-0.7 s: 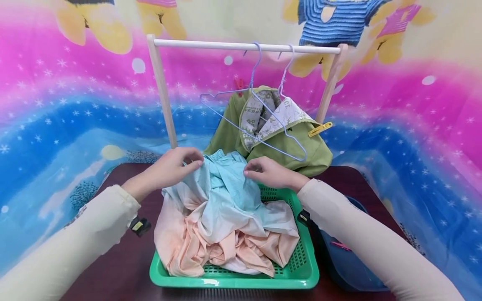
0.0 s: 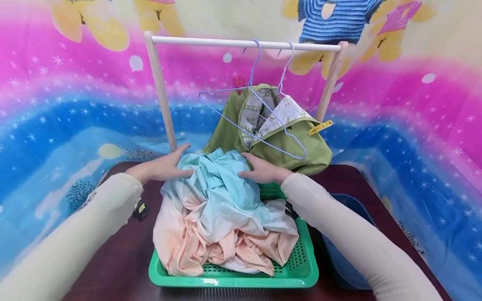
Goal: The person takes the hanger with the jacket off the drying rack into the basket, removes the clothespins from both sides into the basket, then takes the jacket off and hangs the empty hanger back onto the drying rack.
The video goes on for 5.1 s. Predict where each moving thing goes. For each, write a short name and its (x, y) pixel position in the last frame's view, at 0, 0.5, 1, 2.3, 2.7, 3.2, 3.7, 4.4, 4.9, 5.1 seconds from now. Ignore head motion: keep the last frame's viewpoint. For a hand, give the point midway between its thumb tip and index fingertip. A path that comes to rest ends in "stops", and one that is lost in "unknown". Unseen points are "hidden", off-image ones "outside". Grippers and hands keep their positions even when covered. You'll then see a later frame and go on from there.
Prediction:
light blue and peach garment: (223, 211) (223, 211) (223, 211) (223, 202) (224, 202) (227, 228) (227, 232) (232, 235) (235, 238) (235, 239)
left hand: (195, 157) (202, 171) (202, 171) (198, 157) (196, 164) (211, 217) (219, 214) (225, 228) (230, 234) (229, 236)
right hand: (243, 162) (238, 164) (244, 177) (243, 162) (247, 170) (251, 224) (246, 208) (253, 238) (255, 244) (255, 245)

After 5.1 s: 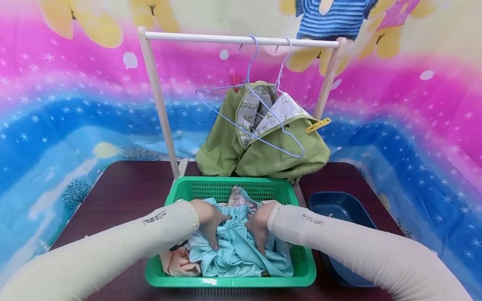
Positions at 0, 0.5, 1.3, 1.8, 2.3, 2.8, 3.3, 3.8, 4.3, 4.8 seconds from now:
left hand: (227, 235) (216, 212) (211, 221) (224, 241) (226, 242) (226, 242) (225, 237) (219, 229) (215, 222) (214, 208)
right hand: (253, 244) (247, 232) (242, 235) (243, 244) (243, 244) (244, 242) (244, 241) (242, 231) (244, 215) (249, 209)

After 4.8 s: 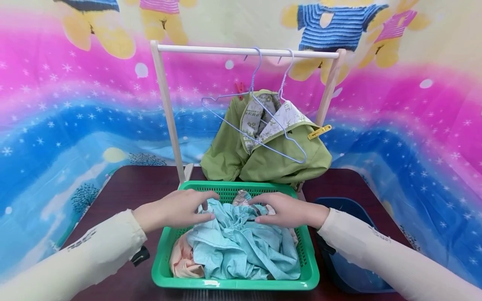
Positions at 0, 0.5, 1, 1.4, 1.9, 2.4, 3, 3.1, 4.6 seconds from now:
left hand: (219, 210) (213, 205) (211, 196) (215, 187) (222, 180) (228, 178) (223, 175) (219, 172) (176, 133)
right hand: (253, 212) (266, 206) (278, 195) (291, 183) (320, 155) (332, 142) (320, 143) (319, 143) (314, 145)

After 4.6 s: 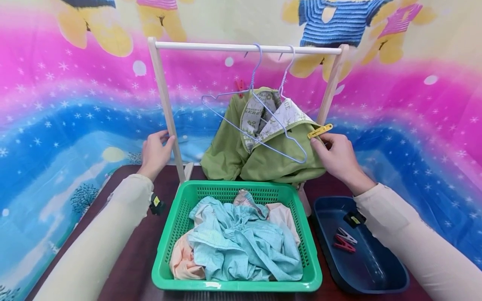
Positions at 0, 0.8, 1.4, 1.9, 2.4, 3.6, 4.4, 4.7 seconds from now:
green jacket pinned on a hanger: (268, 139) (266, 139) (267, 139) (268, 138) (269, 138) (271, 140) (266, 154) (261, 161)
right hand: (315, 144) (318, 147) (322, 143) (327, 139) (332, 139) (337, 149) (327, 169) (317, 177)

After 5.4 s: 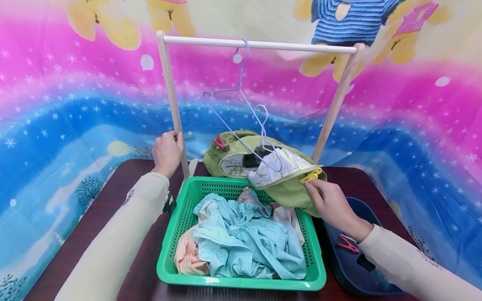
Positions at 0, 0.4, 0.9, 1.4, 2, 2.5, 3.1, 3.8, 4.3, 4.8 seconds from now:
green jacket pinned on a hanger: (265, 166) (265, 168) (262, 169) (262, 168) (265, 169) (275, 169) (263, 169) (262, 168) stops
empty blue wire hanger: (242, 118) (242, 118) (242, 118) (242, 118) (242, 118) (239, 120) (222, 121) (189, 119) (183, 115) (198, 112)
left hand: (183, 134) (183, 133) (183, 133) (178, 123) (257, 151) (277, 178) (235, 177) (178, 159) (158, 150) (170, 153)
right hand: (312, 192) (306, 199) (299, 201) (299, 201) (298, 201) (296, 199) (299, 200) (300, 196) (300, 195) (300, 191)

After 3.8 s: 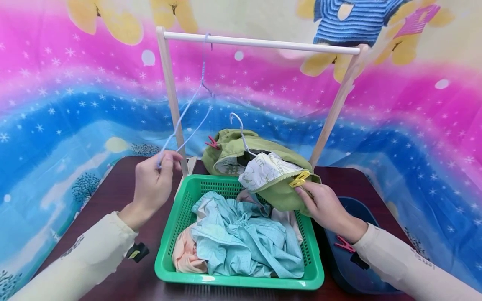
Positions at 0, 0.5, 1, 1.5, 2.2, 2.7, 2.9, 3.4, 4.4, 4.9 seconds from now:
green jacket pinned on a hanger: (262, 167) (262, 166) (260, 164) (258, 165) (255, 165) (254, 167) (253, 167) (249, 165) (244, 179) (246, 179)
empty blue wire hanger: (190, 116) (184, 113) (199, 110) stops
left hand: (178, 156) (158, 147) (170, 150) (197, 151) (200, 146) (195, 157) (190, 155) (181, 152) (183, 201) (185, 198)
right hand: (300, 195) (300, 195) (300, 190) (301, 190) (304, 186) (307, 178) (310, 173) (311, 170) (310, 196) (305, 200)

